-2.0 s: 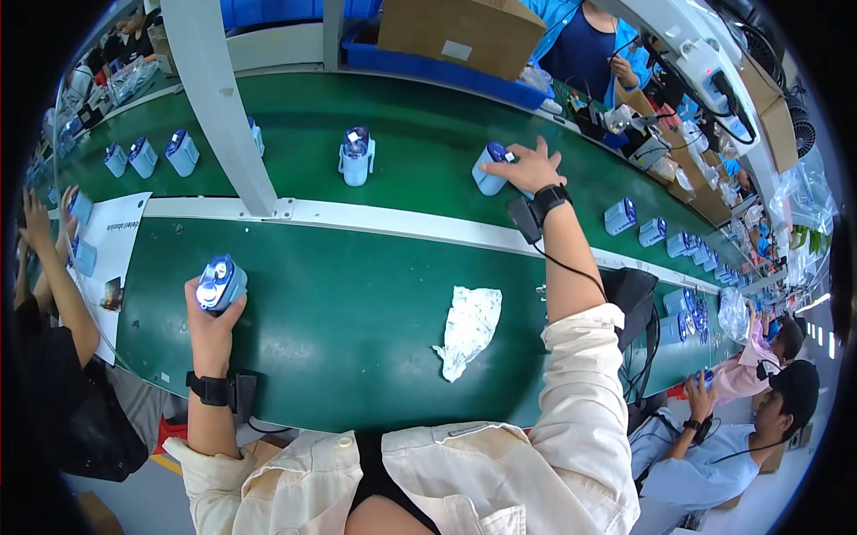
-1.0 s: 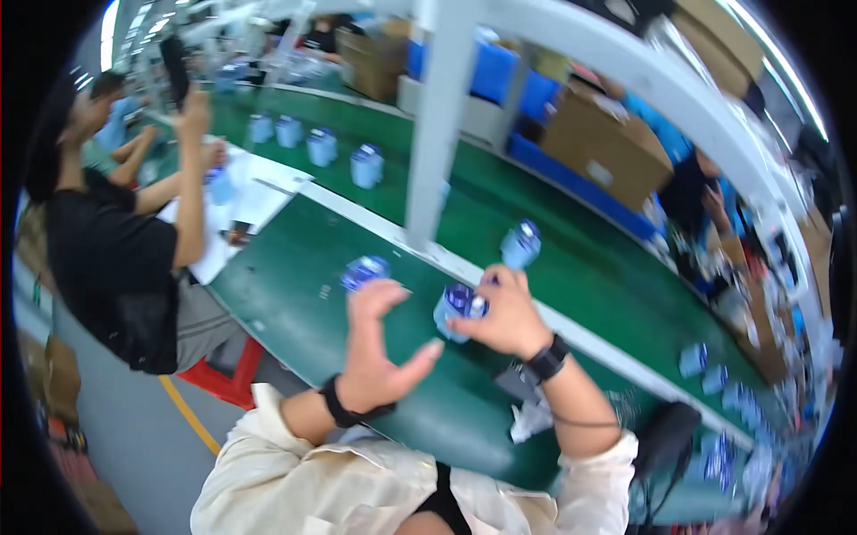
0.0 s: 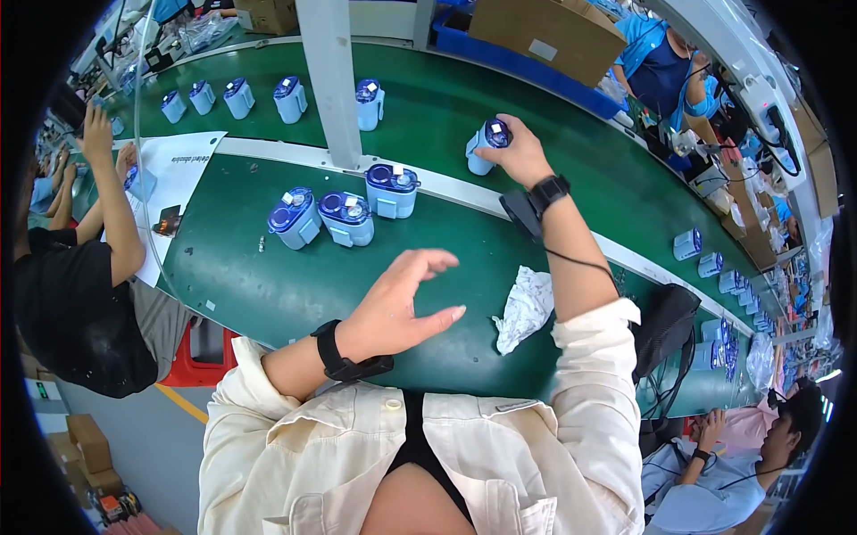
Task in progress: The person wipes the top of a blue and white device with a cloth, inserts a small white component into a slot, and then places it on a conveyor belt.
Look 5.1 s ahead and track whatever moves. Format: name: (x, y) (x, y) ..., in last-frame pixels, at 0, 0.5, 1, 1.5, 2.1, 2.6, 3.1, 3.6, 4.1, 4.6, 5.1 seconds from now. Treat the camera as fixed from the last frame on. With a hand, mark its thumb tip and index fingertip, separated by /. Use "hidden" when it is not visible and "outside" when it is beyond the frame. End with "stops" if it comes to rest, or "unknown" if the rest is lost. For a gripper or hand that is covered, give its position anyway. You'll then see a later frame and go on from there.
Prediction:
light blue device with purple top: (487, 146) (503, 303) (494, 293) (491, 282) (486, 281) (497, 321) (488, 317) (485, 304) (481, 299) (480, 294) (484, 301)
left hand: (457, 316)/(452, 258) (495, 347)/(501, 260) (485, 321)/(486, 263) (476, 302)/(479, 252) (490, 320)/(471, 258) (486, 372)/(496, 264) (490, 348)/(507, 283) (488, 332)/(491, 268) (482, 324)/(486, 266) (481, 320)/(478, 257) (485, 339)/(485, 271)
right hand: (476, 156)/(493, 117) (526, 335)/(535, 276) (515, 313)/(526, 300) (518, 291)/(522, 277) (515, 293)/(516, 256) (505, 353)/(485, 294) (520, 344)/(522, 298) (503, 318)/(512, 296) (500, 313)/(506, 290) (511, 298)/(513, 269) (491, 298)/(469, 268)

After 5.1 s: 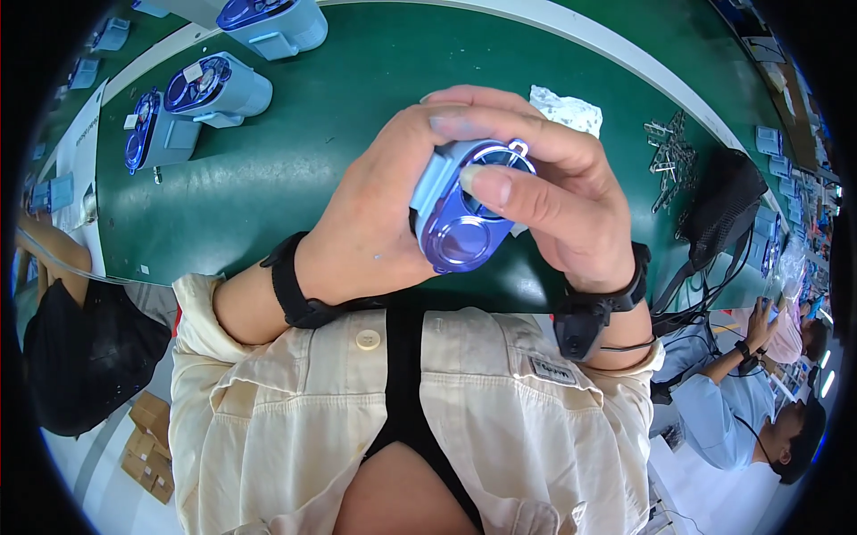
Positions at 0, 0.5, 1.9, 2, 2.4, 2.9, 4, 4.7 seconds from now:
light blue device with purple top: (469, 203) (481, 202) outside stops
light blue device with purple top: hidden hidden (394, 55) (403, 251) (443, 166) (448, 198) (449, 176) (448, 189)
left hand: (487, 232)/(473, 118) (489, 243)/(483, 120) (470, 178)/(370, 15) (475, 263)/(464, 62) (476, 198)/(445, 64) (492, 231)/(472, 90) (474, 217)/(455, 72) (482, 210)/(472, 83)
right hand: (487, 186)/(435, 119) (510, 180)/(446, 120) (519, 115)/outside (537, 232)/(394, 97) (497, 177)/(521, 115) (517, 163)/(518, 146) (503, 148)/(497, 104) (517, 163)/(515, 122)

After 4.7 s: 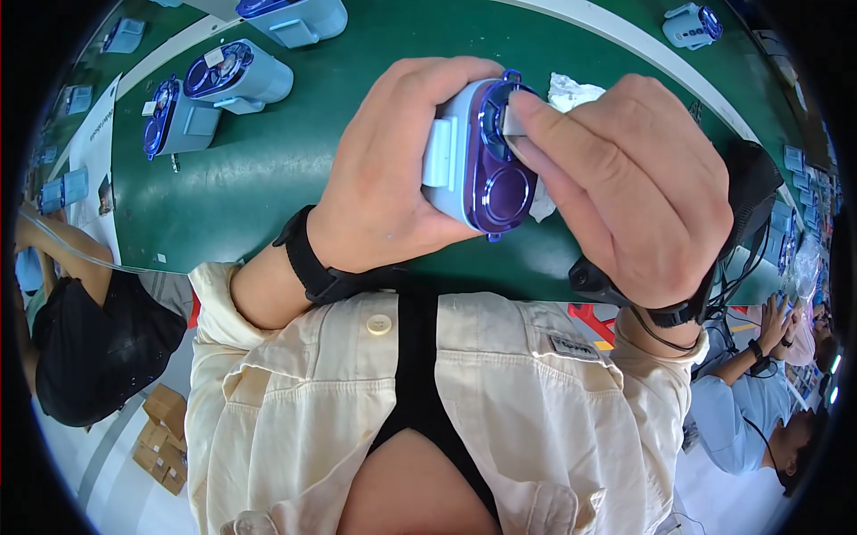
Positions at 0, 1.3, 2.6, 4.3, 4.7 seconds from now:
light blue device with purple top: (479, 154) (479, 180) (709, 29) stops
light blue device with purple top: outside outside (492, 182) (461, 158) (458, 152)
left hand: (505, 194)/(494, 64) (511, 217)/(497, 92) (505, 280)/(489, 63) (481, 182)/(448, 49) (485, 172)/(443, 43)
right hand: (541, 143)/(539, 99) (500, 152)/(442, 71) (565, 242)/(485, 91) (498, 125)/(433, 55) (506, 112)/(428, 55)

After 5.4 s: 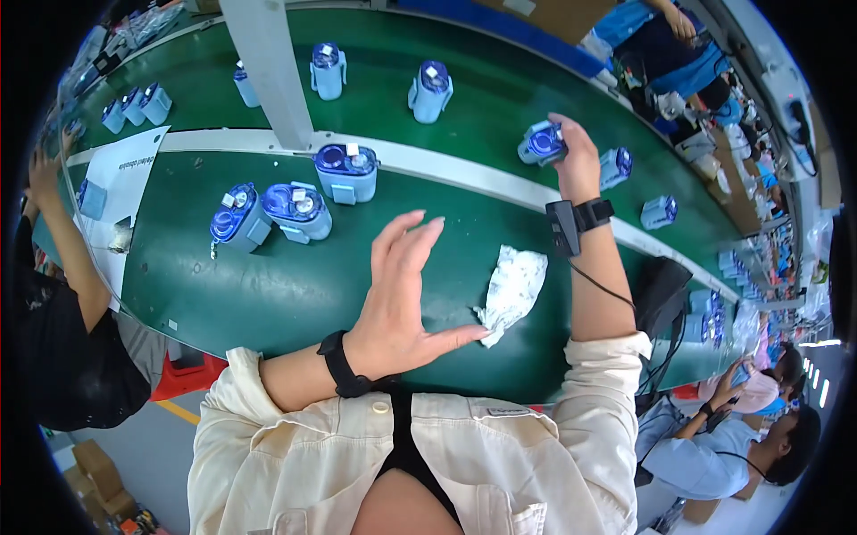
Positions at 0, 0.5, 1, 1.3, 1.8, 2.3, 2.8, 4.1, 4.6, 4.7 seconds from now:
light blue device with purple top: (542, 143) (625, 190) stops
light blue device with purple top: (430, 91) (430, 89) (454, 292) (457, 304) (456, 294) (451, 291) (451, 286) (458, 301) (455, 295) (455, 293)
left hand: (474, 324)/(437, 221) (471, 306)/(430, 210) (474, 339)/(446, 218) (471, 325)/(455, 228) (461, 304)/(453, 223) (437, 295)/(436, 221) (443, 282)/(447, 219) (462, 300)/(441, 227) (458, 313)/(428, 222) (456, 314)/(425, 221)
right hand: (564, 126)/(546, 123) (439, 90)/(470, 63) (486, 334)/(465, 251) (483, 316)/(490, 291) (489, 285)/(488, 272) (475, 286)/(478, 269) (478, 281)/(486, 260) (463, 285)/(428, 231) (460, 277)/(425, 233) (460, 273)/(427, 233)

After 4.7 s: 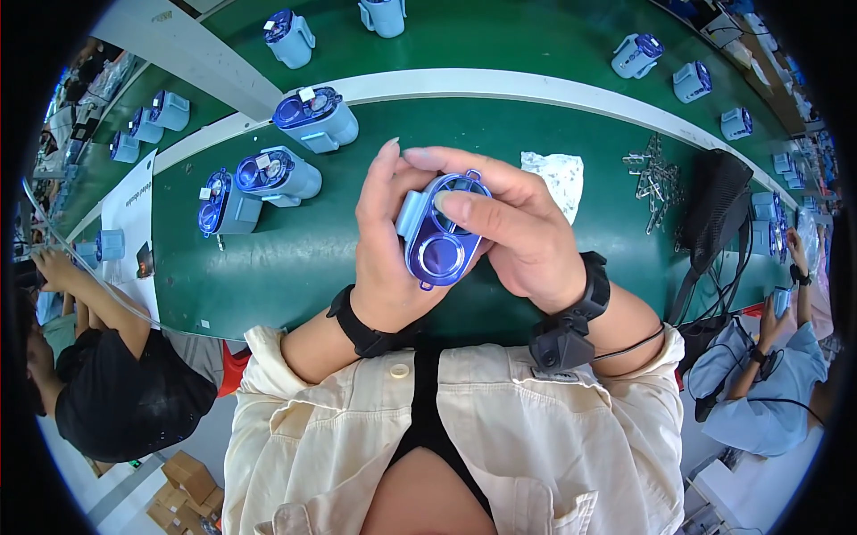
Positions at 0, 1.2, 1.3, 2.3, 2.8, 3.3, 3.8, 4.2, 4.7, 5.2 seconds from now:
light blue device with purple top: (442, 229) (402, 217) (404, 218) (527, 15) (577, 25) stops
light blue device with purple top: (383, 15) (383, 15) (383, 15) (383, 15) outside (475, 255) (451, 225) (442, 217) (449, 226) (443, 214)
left hand: (478, 249)/(393, 147) (453, 212)/(362, 147) (448, 209)/(362, 145) (482, 229)/(364, 133) (475, 220)/(373, 131) (492, 336)/(497, 179) (481, 242)/(414, 143) (472, 228)/(401, 139) (476, 222)/(410, 139) (472, 219)/(400, 136)
right hand: (453, 200)/(410, 161) (469, 210)/(462, 187) (464, 210)/(460, 184) (546, 4)/(530, 9) (456, 4)/outside (526, 270)/(451, 183) (463, 201)/(484, 185) (461, 194)/(478, 182) (468, 196)/(449, 158) (458, 184)/(435, 150)

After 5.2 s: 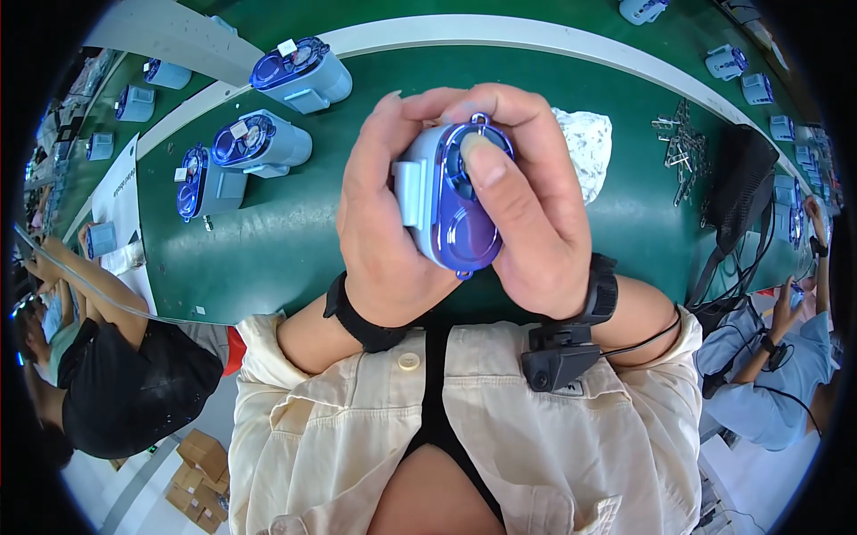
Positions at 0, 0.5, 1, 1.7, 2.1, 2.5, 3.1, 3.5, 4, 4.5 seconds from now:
light blue device with purple top: (453, 195) (449, 199) (454, 205) (447, 196) (456, 194) outside outside stops
light blue device with purple top: outside outside outside outside outside outside outside (467, 200) (470, 220) (456, 195)
left hand: (488, 193)/(393, 97) (484, 195)/(389, 98) (499, 219)/(404, 100) (497, 219)/(396, 102) (495, 221)/(399, 104) (510, 225)/(393, 98) (500, 213)/(383, 94) (520, 264)/(438, 83) (496, 221)/(417, 103) (477, 205)/(385, 91)
right hand: (473, 161)/(441, 113) (451, 155)/(403, 127) (471, 151)/(421, 134) (483, 145)/(407, 129) (473, 159)/(415, 132) outside outside (532, 263)/(467, 140) (512, 233)/(513, 201) (489, 172)/(491, 137)

